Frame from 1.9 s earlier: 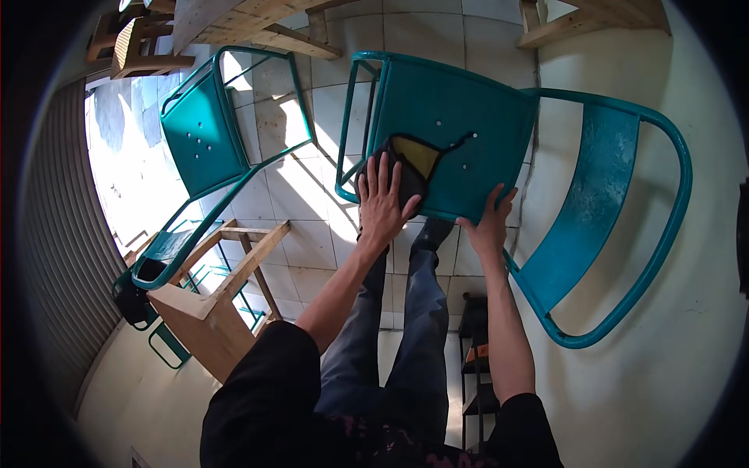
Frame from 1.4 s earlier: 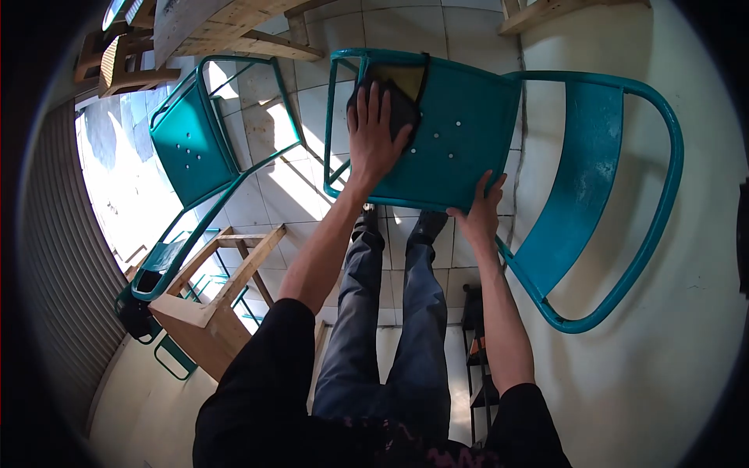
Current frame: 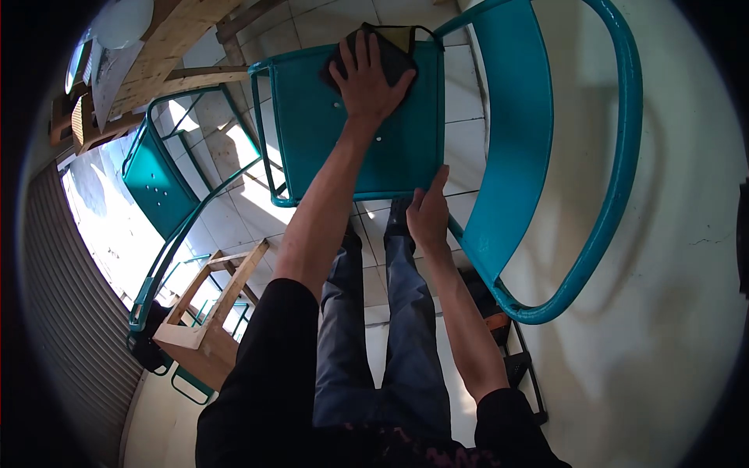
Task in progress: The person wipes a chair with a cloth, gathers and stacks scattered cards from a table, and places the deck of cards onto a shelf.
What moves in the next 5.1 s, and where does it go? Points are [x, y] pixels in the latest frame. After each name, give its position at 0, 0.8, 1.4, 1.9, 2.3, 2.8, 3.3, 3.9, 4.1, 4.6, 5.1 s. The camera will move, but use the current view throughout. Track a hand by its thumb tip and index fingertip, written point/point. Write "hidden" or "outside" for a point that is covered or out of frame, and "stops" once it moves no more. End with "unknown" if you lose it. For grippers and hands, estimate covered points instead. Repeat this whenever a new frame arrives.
dark cloth with yellow patch: [377, 61] [344, 189] [237, 195] [268, 102] [272, 162] [263, 95] [233, 123] [298, 48] [341, 43] [355, 70] [281, 198]
left hand: [411, 71]/[372, 36] [337, 215]/[342, 188] [224, 192]/[235, 186] [269, 91]/[271, 95] [269, 156]/[274, 161] [259, 80]/[264, 89] [220, 111]/[235, 125] [316, 44]/[306, 50] [366, 46]/[354, 44] [377, 82]/[378, 64] [267, 189]/[268, 196]
right hand: [415, 192]/[445, 169] [433, 180]/[452, 165] [333, 172]/[369, 140] [334, 175]/[376, 136] [331, 176]/[376, 136] [331, 175]/[376, 135] [327, 175]/[375, 136] [328, 176]/[374, 138] [328, 175]/[375, 137] [341, 171]/[373, 143] [446, 239]/[434, 249]

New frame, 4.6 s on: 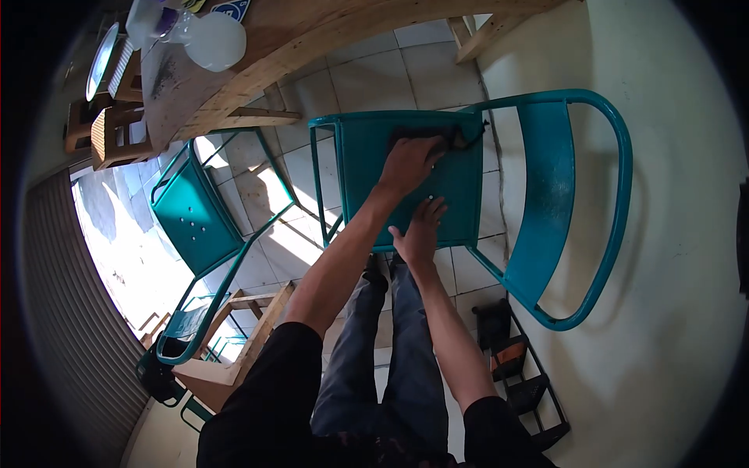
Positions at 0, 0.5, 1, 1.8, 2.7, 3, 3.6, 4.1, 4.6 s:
dark cloth with yellow patch: [424, 140] [339, 245] [351, 254] [399, 241] [517, 372] [516, 370] [399, 385] [386, 373] [422, 361]
teal metal chair: [439, 181] [439, 181] [434, 198] [465, 186] [474, 204] [463, 204] [419, 212] [416, 202] [453, 189]
left hand: [443, 154]/[441, 136] [328, 236]/[323, 242] [339, 235]/[345, 239] [407, 228]/[400, 220] [532, 358]/[523, 348] [521, 360]/[507, 351] [395, 375]/[395, 368] [381, 363]/[376, 360] [423, 352]/[408, 343]
right hand: [399, 224]/[428, 201] [493, 278]/[481, 287] [591, 304]/[583, 287] [560, 354]/[545, 342] [595, 335]/[600, 304] [615, 319]/[610, 292] [503, 362]/[501, 353] [536, 320]/[524, 324] [572, 304]/[562, 312]

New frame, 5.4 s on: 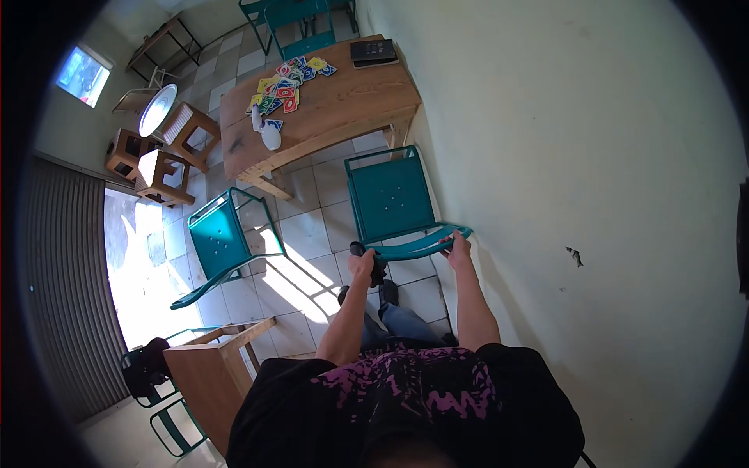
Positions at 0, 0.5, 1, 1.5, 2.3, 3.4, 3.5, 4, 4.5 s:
dark cloth with yellow patch: [372, 264] [353, 271] [260, 285] [194, 305] [199, 319] [254, 334] [260, 331] [277, 314] [253, 305]
teal metal chair: [219, 242] [219, 242] [219, 242] [219, 245] [225, 253] [276, 257] [281, 254] [298, 242] [297, 238]
left hand: [371, 251]/[366, 258] [359, 255]/[351, 264] [260, 276]/[258, 276] [191, 299]/[188, 296] [199, 317]/[198, 312] [256, 334]/[252, 327] [262, 331]/[259, 324] [280, 317]/[275, 310] [250, 299]/[250, 293]
right hand: [454, 229]/[449, 235] [411, 252]/[411, 266] [301, 257]/[307, 268] [221, 277]/[226, 269] [224, 304]/[229, 294] [289, 322]/[299, 309] [296, 321]/[306, 307] [322, 301]/[329, 290] [293, 298]/[309, 292]

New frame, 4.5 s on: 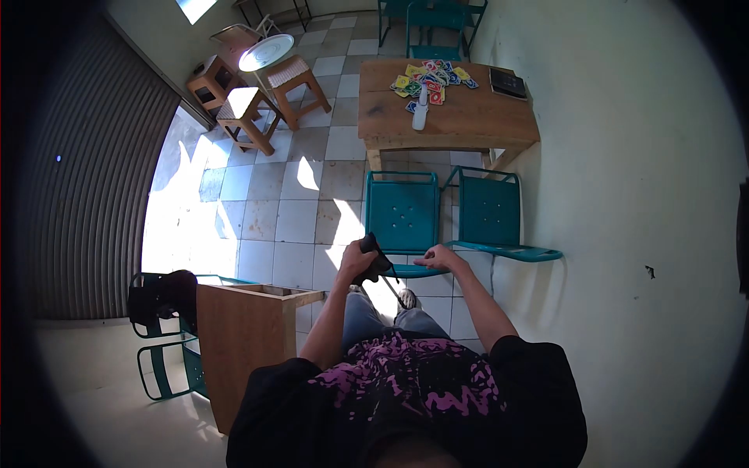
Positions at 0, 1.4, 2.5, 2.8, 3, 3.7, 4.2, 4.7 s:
dark cloth with yellow patch: [373, 260] [281, 146] [347, 97] [355, 87] [359, 86] [361, 77] [356, 69] [358, 64]
left hand: [376, 252]/[373, 247] [287, 126]/[288, 131] [363, 84]/[360, 87] [369, 72]/[369, 78] [372, 72]/[374, 77] [372, 64]/[372, 69] [371, 62]/[367, 67] [375, 56]/[370, 60]
right hand: [415, 266]/[427, 265] [352, 159]/[354, 166] [366, 133]/[375, 147] [369, 132]/[377, 148] [367, 128]/[375, 143] [367, 112]/[372, 127] [367, 115]/[371, 129] [414, 85]/[426, 89]

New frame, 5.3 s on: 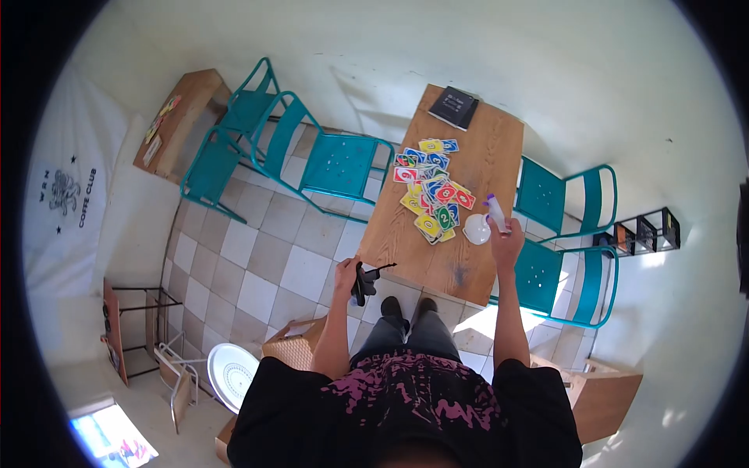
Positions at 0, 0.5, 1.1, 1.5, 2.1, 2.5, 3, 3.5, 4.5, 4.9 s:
dark cloth with yellow patch: [364, 282] [327, 259] [310, 193] [323, 174] [327, 169] stops
white spray bottle with purple nozzle: [485, 223] [388, 190] [347, 174] stops
colorful UNO cards: [432, 191] [432, 191] [432, 191] [432, 191] [432, 191] [432, 191] [432, 191] [400, 215] [424, 239] [429, 253]
left hand: [358, 256]/[362, 266] [315, 233]/[322, 241] [309, 185]/[306, 179] [322, 168]/[323, 163] [320, 165]/[318, 158] [331, 186]/[329, 194] [402, 195]/[398, 193] [399, 208]/[398, 201] [425, 230]/[429, 219] [434, 247]/[436, 236]
right hand: [491, 219]/[501, 222] [385, 182]/[399, 182] [338, 163]/[346, 163] [340, 159]/[346, 158] [336, 166]/[347, 165] [356, 176]/[354, 184] [422, 223]/[426, 223] [425, 230]/[433, 217] [439, 230]/[430, 232] [452, 235]/[433, 236]

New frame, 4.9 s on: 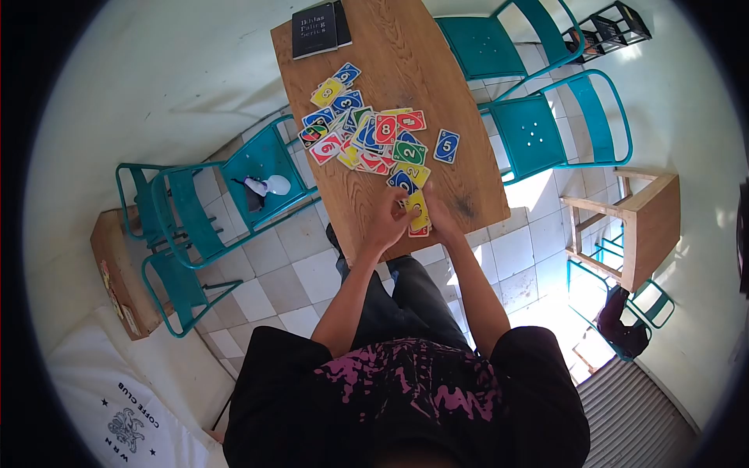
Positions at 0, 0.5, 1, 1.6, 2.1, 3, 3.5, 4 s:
colorful UNO cards: [417, 213] [442, 215] [445, 209] [438, 214] [444, 213] [416, 219] [403, 212] [390, 221]
left hand: [419, 212]/[411, 198] [405, 192]/[389, 178] [377, 189]/[371, 180] [400, 191]/[388, 181] [401, 203]/[384, 187] [424, 249]/[419, 211] [341, 167]/[330, 152] [327, 158]/[317, 141]
right hand: [428, 183]/[407, 195] [451, 185]/[432, 197] [456, 179]/[438, 189] [449, 186]/[429, 194] [462, 181]/[437, 191] [422, 180]/[400, 196] [412, 177]/[390, 189] [409, 191]/[387, 198]

